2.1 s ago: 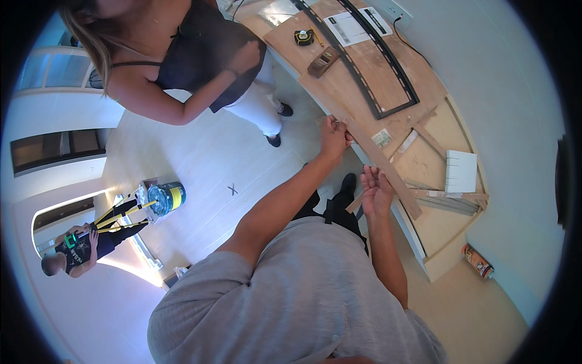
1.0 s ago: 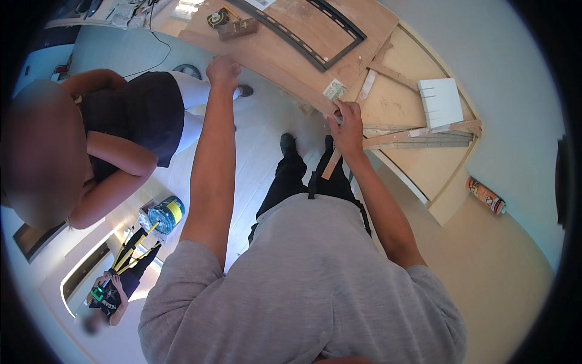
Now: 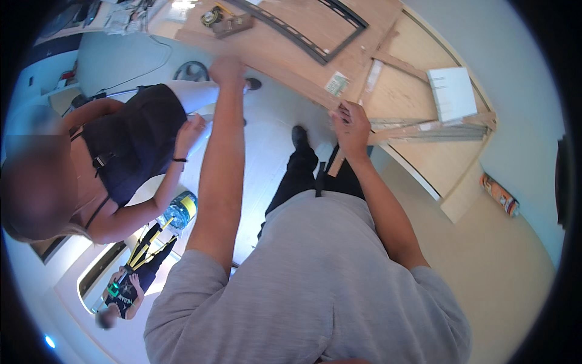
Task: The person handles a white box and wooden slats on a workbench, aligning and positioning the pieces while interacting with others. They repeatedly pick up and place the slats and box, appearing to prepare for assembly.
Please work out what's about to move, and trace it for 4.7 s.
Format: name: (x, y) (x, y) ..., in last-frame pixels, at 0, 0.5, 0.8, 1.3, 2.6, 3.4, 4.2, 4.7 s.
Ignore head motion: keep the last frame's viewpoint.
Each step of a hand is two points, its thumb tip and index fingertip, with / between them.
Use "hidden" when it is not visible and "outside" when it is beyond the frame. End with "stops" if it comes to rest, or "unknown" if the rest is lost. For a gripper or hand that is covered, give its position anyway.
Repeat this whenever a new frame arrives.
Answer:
left hand: (237, 54)/(233, 55) (239, 55)/(227, 56) (240, 54)/(232, 56) (242, 55)/(232, 51) (285, 81)/(265, 69) (284, 84)/(264, 71) (291, 86)/(270, 72) (294, 86)/(271, 73)
right hand: (332, 113)/(342, 101) (334, 114)/(343, 102) (335, 116)/(344, 98) (303, 99)/(296, 84) (358, 67)/(358, 71) (401, 7)/(402, 7) outside outside

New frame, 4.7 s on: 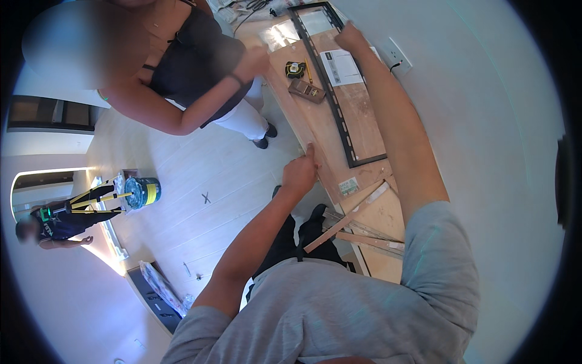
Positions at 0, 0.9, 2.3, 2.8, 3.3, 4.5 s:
left hand: (317, 166)/(307, 145) (312, 158)/(304, 137) (308, 155)/(299, 135) (311, 157)/(301, 137) stops
right hand: (335, 39)/(342, 31) (355, 217)/(357, 209) (413, 162)/(420, 149) (413, 120)/(414, 101) (415, 118)/(416, 99) (366, 128)/(366, 116)

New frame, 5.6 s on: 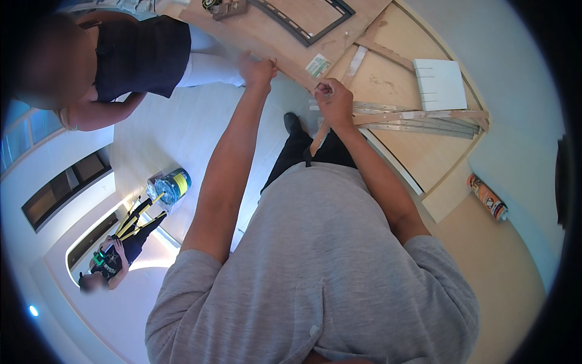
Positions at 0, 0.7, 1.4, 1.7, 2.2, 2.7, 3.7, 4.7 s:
thin wooden slat with white patch: (346, 84) (346, 84) (346, 84) (346, 84) (342, 88) (338, 92) (318, 108) (340, 128)
long thin wooden slat: (414, 115) (414, 115) (414, 115) (414, 115) (414, 115) (414, 115) (426, 114) (483, 120)
left hand: (273, 61)/(251, 53) (281, 62)/(264, 55) (278, 40)/(290, 31) outside (311, 129)/(306, 124) (311, 141)/(311, 139) (254, 171)/(257, 164) (278, 158)/(282, 156)
right hand: (316, 92)/(320, 83) (324, 87)/(328, 85) (343, 99)/(347, 97) (346, 137)/(349, 134) (323, 135)/(324, 136) (365, 68)/(372, 54) (388, 116)/(382, 108) (548, 124)/(538, 84)

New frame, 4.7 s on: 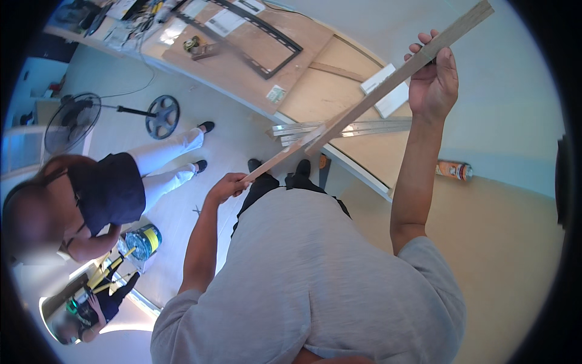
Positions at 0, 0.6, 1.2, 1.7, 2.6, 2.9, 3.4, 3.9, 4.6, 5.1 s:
thin wooden slat with white patch: (301, 143) (337, 139) (340, 123) (353, 121) stops
long thin wooden slat: (400, 76) (433, 129) (322, 89) (330, 76) (287, 94) (292, 86) (293, 81) stops
left hand: (249, 186)/(252, 185) (290, 158)/(292, 157) (301, 132)/(302, 124) (234, 119)/(242, 117) (237, 165)/(241, 164) (246, 155)/(249, 153) (251, 143)/(255, 142) stops
right hand: (449, 53)/(433, 35) (446, 118)/(443, 109) (318, 97)/(317, 81) (295, 91)/(288, 82) (313, 70)/(314, 69) (311, 62)/(315, 60) (315, 57)/(318, 55) (316, 58)/(317, 57) (305, 64)/(309, 64) (305, 65)/(309, 64)

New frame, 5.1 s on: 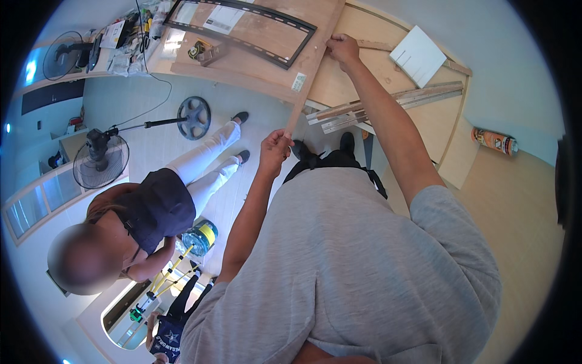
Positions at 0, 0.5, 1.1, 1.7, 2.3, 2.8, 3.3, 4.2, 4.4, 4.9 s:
long thin wooden slat: (316, 62) (314, 63) (316, 61) (316, 62) (381, 105) (394, 106) (404, 103) (407, 118) (407, 117) (402, 116)
left hand: (289, 135)/(290, 134) (289, 134)/(290, 133) (289, 135)/(291, 134) (288, 136)/(291, 135) (314, 148)/(313, 142) (336, 137)/(333, 125) (335, 151)/(331, 140) (335, 159)/(333, 148) stops
right hand: (324, 41)/(328, 39) (325, 41)/(329, 39) (324, 43)/(327, 40) (325, 41)/(328, 39) (407, 91)/(409, 90) (424, 96)/(425, 95) (422, 99)/(423, 96) (428, 105)/(424, 104) stops

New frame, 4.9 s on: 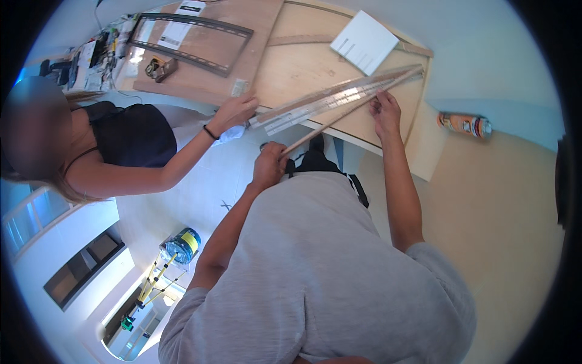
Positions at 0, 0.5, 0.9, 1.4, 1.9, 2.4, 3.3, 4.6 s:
long thin wooden slat: (353, 108) (350, 108) (343, 111) (339, 113) (336, 117) (340, 120) (344, 100) (345, 103)
left hand: (287, 159)/(285, 151) (284, 164)/(282, 152) (283, 164)/(279, 152) (280, 165)/(275, 154) (268, 160)/(263, 151) (276, 153)/(271, 144) (278, 127)/(274, 117) (280, 132)/(277, 122)
right hand: (379, 91)/(379, 92) (375, 90)/(372, 91) (370, 91)/(365, 89) (363, 90)/(360, 89) (364, 101)/(360, 105) (365, 106)/(364, 112) outside (332, 131)/(334, 134)

